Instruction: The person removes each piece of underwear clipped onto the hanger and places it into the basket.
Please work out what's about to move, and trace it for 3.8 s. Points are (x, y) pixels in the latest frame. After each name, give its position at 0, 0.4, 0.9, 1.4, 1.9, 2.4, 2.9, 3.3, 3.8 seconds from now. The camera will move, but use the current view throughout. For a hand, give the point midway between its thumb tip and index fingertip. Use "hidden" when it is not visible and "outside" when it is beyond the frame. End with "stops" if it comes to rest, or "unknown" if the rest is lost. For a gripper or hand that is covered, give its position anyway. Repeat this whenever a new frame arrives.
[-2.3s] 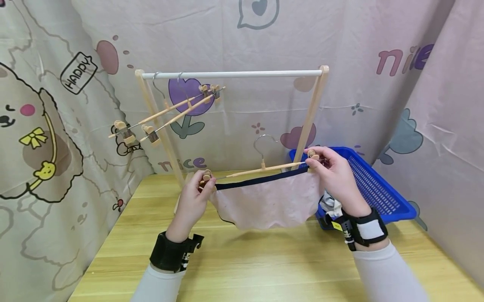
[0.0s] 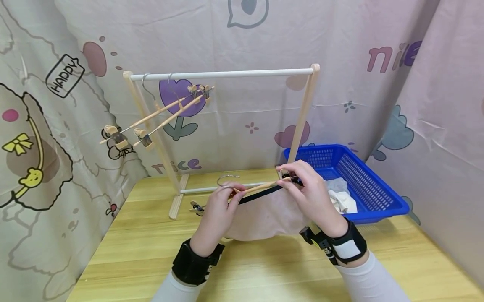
pink underwear with navy trim: (265, 215) (265, 216) (264, 216) (264, 216) (264, 214) (264, 216) (249, 256) stops

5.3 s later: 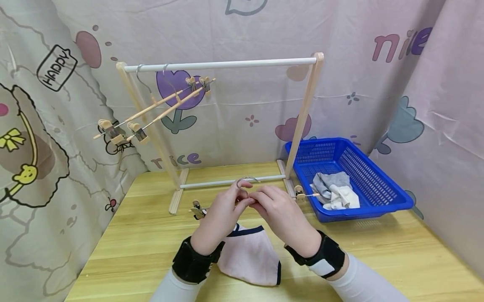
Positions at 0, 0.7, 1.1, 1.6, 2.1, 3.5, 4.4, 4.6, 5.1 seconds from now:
pink underwear with navy trim: (250, 254) (247, 251) (246, 243) (248, 239) (246, 236) (247, 234) (246, 253) stops
wooden clip hanger: (247, 196) (261, 195) (269, 189) (273, 187) (273, 186) (276, 183) stops
left hand: (256, 195) (228, 181) (217, 177) (225, 178) (227, 179) (234, 172) stops
right hand: (252, 205) (266, 199) (274, 193) (279, 189) (279, 189) (283, 184) stops

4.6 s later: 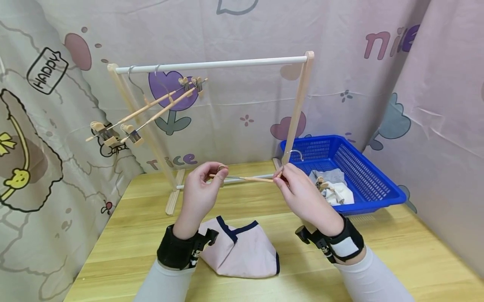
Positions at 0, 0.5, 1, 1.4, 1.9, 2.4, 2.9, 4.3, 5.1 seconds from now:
pink underwear with navy trim: (241, 249) (241, 249) (241, 249) (241, 249) (241, 249) (241, 249) (241, 249) (230, 254) (235, 252)
wooden clip hanger: (272, 180) (272, 180) (270, 181) (270, 183) (266, 184) (257, 177) (248, 167) (227, 156) (226, 154)
left hand: (230, 171) (229, 170) (225, 174) (225, 176) (220, 179) (206, 175) (195, 171) (175, 172) (173, 171)
right hand: (278, 181) (278, 181) (276, 182) (276, 183) (271, 184) (267, 177) (228, 237) (224, 265) (229, 256)

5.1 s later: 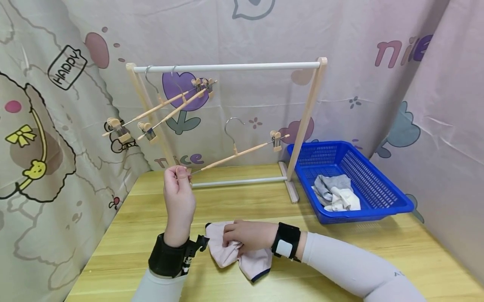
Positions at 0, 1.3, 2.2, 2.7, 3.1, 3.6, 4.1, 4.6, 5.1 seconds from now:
pink underwear with navy trim: (240, 253) (256, 240) (275, 213) (299, 197) (317, 184) (335, 174) (342, 182) (341, 188) (333, 190)
wooden clip hanger: (236, 154) (230, 150) (228, 148) (227, 148) (224, 146) (219, 146) stops
left hand: (184, 168) (178, 167) (175, 167) (174, 167) (170, 166) (166, 166) stops
right hand: (234, 256) (247, 232) (274, 203) (299, 186) (321, 172) (340, 163) (345, 170) (346, 177) (343, 190)

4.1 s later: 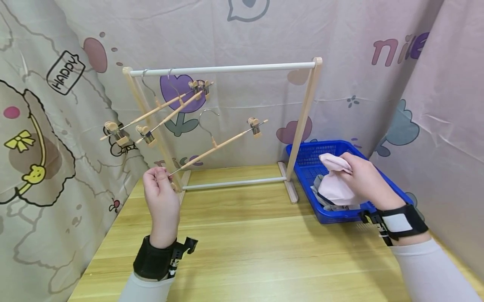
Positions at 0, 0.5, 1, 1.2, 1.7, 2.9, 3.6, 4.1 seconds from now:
pink underwear with navy trim: (337, 182) (336, 188) (327, 191) (327, 191) (325, 192) (337, 199) stops
wooden clip hanger: (216, 148) (217, 149) (216, 150) (215, 149) (212, 140) (206, 104) (199, 99) (199, 101)
left hand: (162, 169) (164, 170) (164, 172) (163, 171) (158, 163) (151, 125) (152, 115) (154, 118)
right hand: (344, 169) (345, 177) (341, 189) (340, 195) (334, 198) (317, 193) (310, 196) (309, 198)

